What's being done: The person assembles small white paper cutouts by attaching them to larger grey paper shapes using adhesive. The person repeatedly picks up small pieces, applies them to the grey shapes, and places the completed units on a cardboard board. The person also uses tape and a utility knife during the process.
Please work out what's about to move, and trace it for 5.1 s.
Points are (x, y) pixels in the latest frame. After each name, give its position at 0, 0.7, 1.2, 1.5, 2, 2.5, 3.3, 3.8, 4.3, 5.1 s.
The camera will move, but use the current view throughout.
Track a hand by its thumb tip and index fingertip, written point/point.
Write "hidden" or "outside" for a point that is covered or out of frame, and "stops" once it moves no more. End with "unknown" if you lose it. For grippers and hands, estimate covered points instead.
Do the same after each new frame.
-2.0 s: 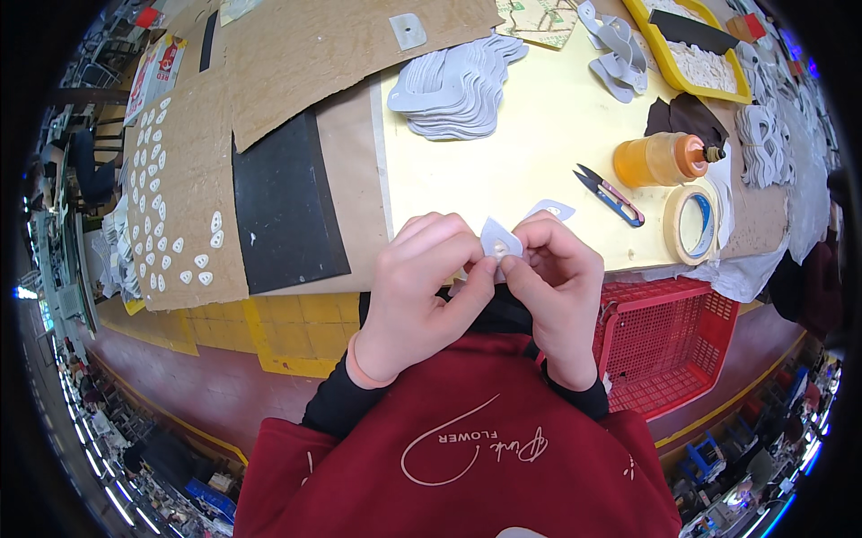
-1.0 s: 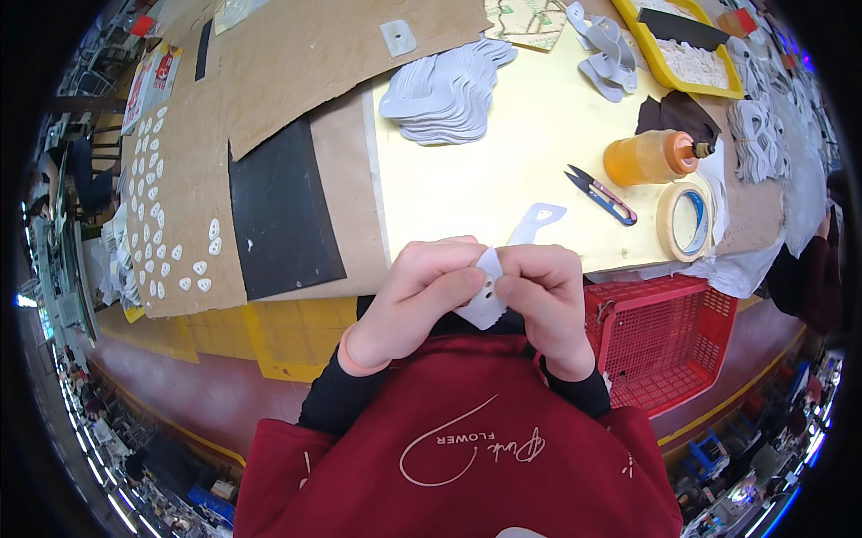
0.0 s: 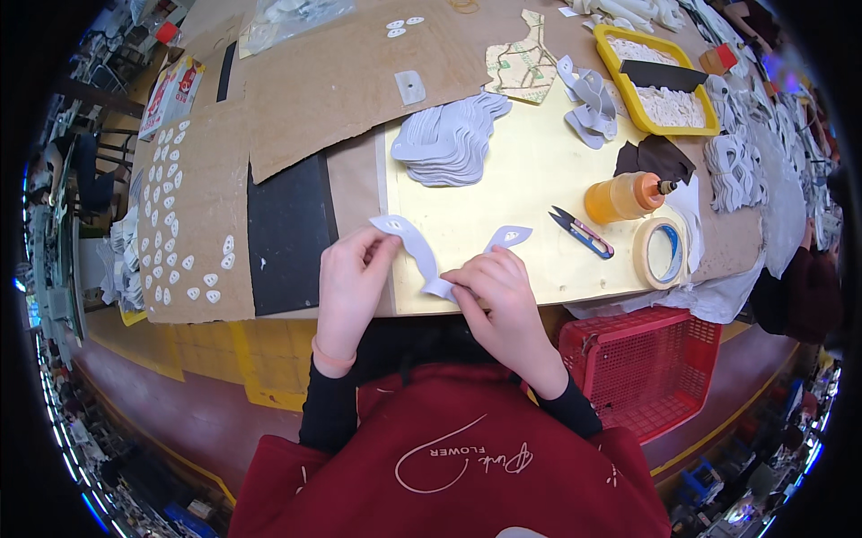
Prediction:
grey curved paper strip: (442, 286) (548, 201) (460, 303) (458, 306) (471, 310) (606, 200) hidden hidden hidden hidden
brown cardboard board: (358, 81) (358, 81) (358, 81) (358, 81) (358, 81) (358, 81) (358, 81) (358, 81) (358, 81) (382, 126)
small white two-hole cutout: (396, 32) (396, 32) (396, 32) (396, 32) (396, 32) (396, 32) (396, 32) (396, 32) (396, 32) (469, 44)
small white two-hole cutout: (396, 24) (396, 24) (396, 24) (396, 24) (396, 24) (396, 24) (396, 24) (396, 24) (396, 24) (462, 18)
small white two-hole cutout: (415, 20) (415, 20) (415, 20) (415, 20) (415, 20) (415, 20) (415, 20) (415, 20) (415, 20) (497, 8)
left hand: (400, 237)/(397, 240) (385, 265)/(378, 268) (422, 282)/(423, 272) (433, 275)/(447, 264) (399, 214)/(389, 170) (404, 211)/(410, 202) (421, 206)/(424, 197) (409, 213)/(412, 201) (359, 176)/(369, 159) (405, 278)/(421, 254)
right hand: (457, 288)/(450, 277) (529, 243)/(523, 187) (475, 327)/(456, 313) (469, 334)/(454, 318) (476, 325)/(472, 310) (630, 201)/(635, 183) (724, 201)/(714, 142) unknown

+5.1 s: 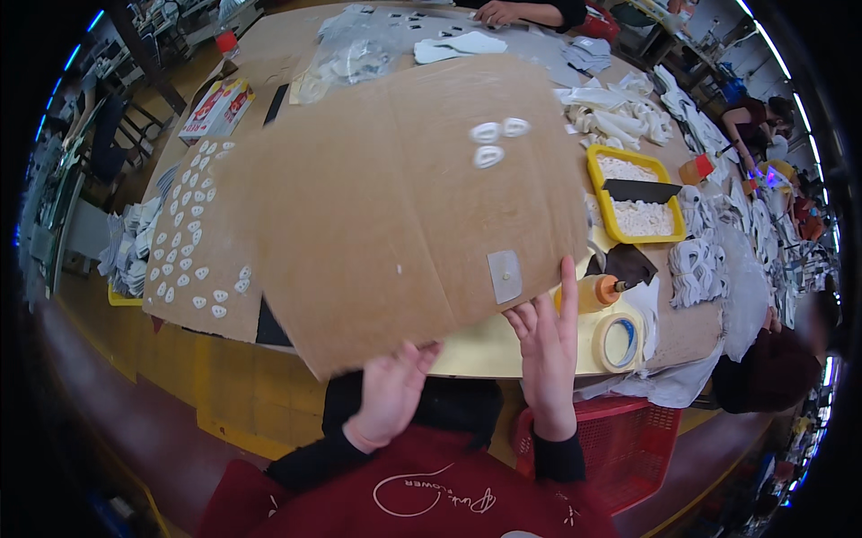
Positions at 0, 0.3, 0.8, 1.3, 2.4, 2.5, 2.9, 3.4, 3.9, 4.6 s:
brown cardboard board: (404, 208) (400, 293) (421, 328) (423, 333) (417, 341) (416, 341) (416, 329) (402, 256) (410, 294) (416, 296)
small white two-hole cutout: (488, 156) (384, 247) (409, 298) (414, 303) (413, 311) (412, 310) (413, 302) (557, 301) (530, 311) (498, 379)
small white two-hole cutout: (486, 132) (365, 235) (391, 294) (398, 299) (393, 302) (392, 301) (390, 291) (327, 245) (353, 314) (359, 321)
small white two-hole cutout: (515, 128) (376, 204) (393, 268) (400, 273) (395, 278) (394, 277) (391, 266) (310, 232) (333, 307) (339, 321)
left hand: (401, 337)/(416, 321) (411, 393)/(424, 380) (323, 282)/(343, 265) (336, 284)/(353, 269) (336, 290)/(353, 273) (336, 289)/(353, 272) (331, 280)/(348, 264) (282, 285)/(288, 262) (318, 372)/(308, 350) (465, 406)/(476, 391)
right hand: (535, 311)/(564, 261) (535, 285)/(555, 245) (521, 301)/(520, 282) (424, 315)/(427, 297) (414, 329)/(417, 307) (413, 328)/(416, 308) (419, 307)/(420, 300) (558, 308)/(553, 294) (531, 317)/(530, 294) (503, 385)/(509, 356)

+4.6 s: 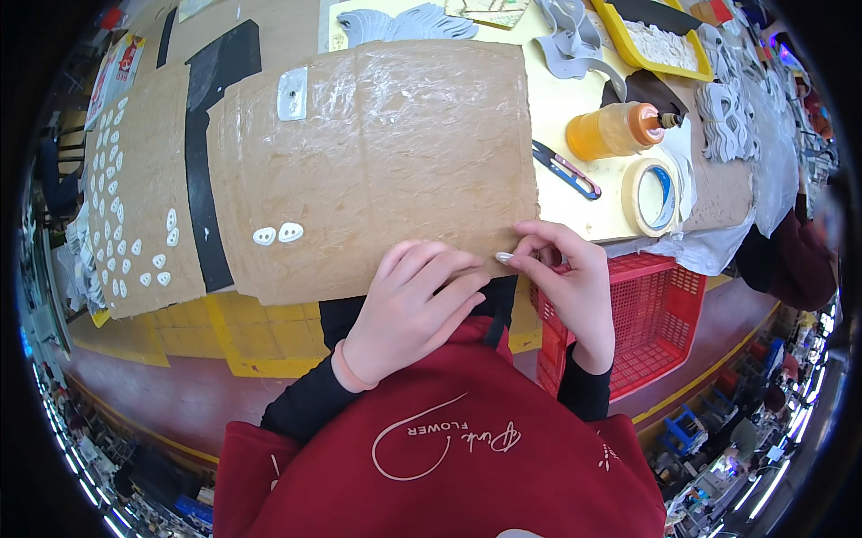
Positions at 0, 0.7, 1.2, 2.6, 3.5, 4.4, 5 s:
small white two-hole cutout: (505, 257) (508, 218) (448, 210) (268, 120) (238, 133) stops
small white two-hole cutout: (290, 233) (290, 233) (290, 233) (290, 233) (309, 251) (325, 252) (325, 251)
small white two-hole cutout: (264, 235) (264, 235) (264, 235) (264, 235) (264, 235) (269, 266) (272, 266)
left hand: (469, 300)/(478, 280) (490, 270)/(489, 227) (437, 220)/(441, 194) (274, 248)/(260, 222) (332, 263)/(314, 241) (331, 261)/(311, 245) (342, 283)/(313, 246)
right hand: (514, 261)/(516, 223) (515, 219)/(504, 196) (469, 213)/(473, 203) (286, 97)/(290, 92) (364, 241)/(346, 218) (362, 256)/(352, 247) (369, 268)/(350, 237)

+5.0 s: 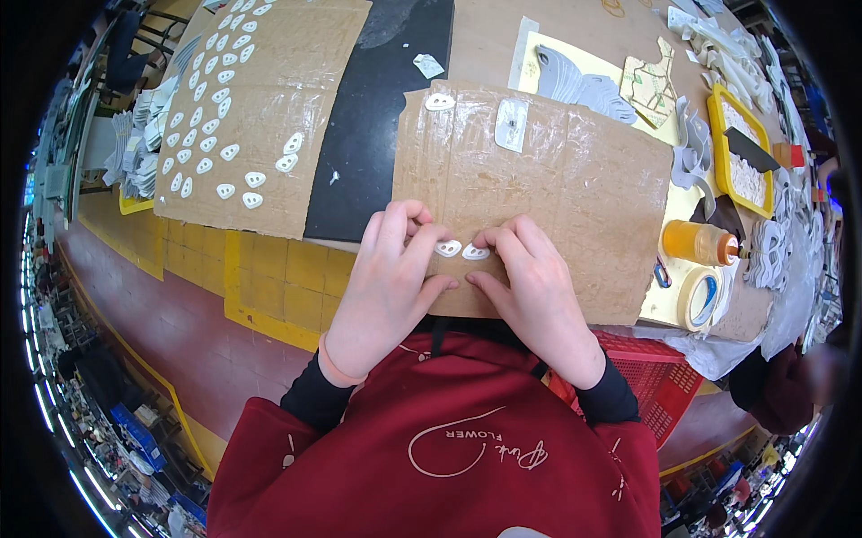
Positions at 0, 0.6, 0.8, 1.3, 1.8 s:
small white two-hole cutout: (447, 247) (448, 248) (453, 253) (462, 263) (467, 269)
left hand: (452, 283)/(445, 239) (445, 265)/(437, 240) (443, 267)/(435, 247) (443, 259)/(430, 251) (445, 258)/(432, 253)
right hand: (482, 279)/(484, 245) (477, 274)/(482, 244) (476, 271)/(483, 246) (466, 270)/(477, 246) (468, 260)/(473, 239)

